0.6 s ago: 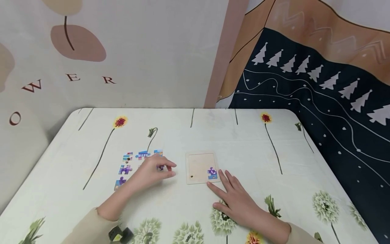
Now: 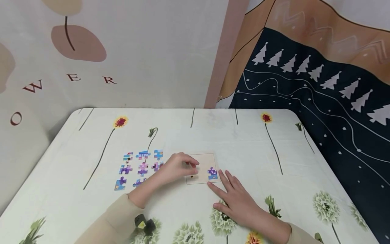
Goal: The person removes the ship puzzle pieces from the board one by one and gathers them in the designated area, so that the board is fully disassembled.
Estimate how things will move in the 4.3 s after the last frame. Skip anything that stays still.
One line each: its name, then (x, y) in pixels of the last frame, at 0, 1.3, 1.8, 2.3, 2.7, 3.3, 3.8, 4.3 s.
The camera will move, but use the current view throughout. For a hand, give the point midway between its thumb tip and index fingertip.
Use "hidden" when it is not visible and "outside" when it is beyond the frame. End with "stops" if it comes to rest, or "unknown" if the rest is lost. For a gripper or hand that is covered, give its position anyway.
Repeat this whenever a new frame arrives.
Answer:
purple and blue corner puzzle piece: (212, 174) (213, 174) (213, 174) (210, 172) (198, 173) (175, 177) (161, 181) hidden
left hand: (193, 169) (208, 173) (208, 171) (204, 167) (192, 168) (168, 172) (155, 176) unknown

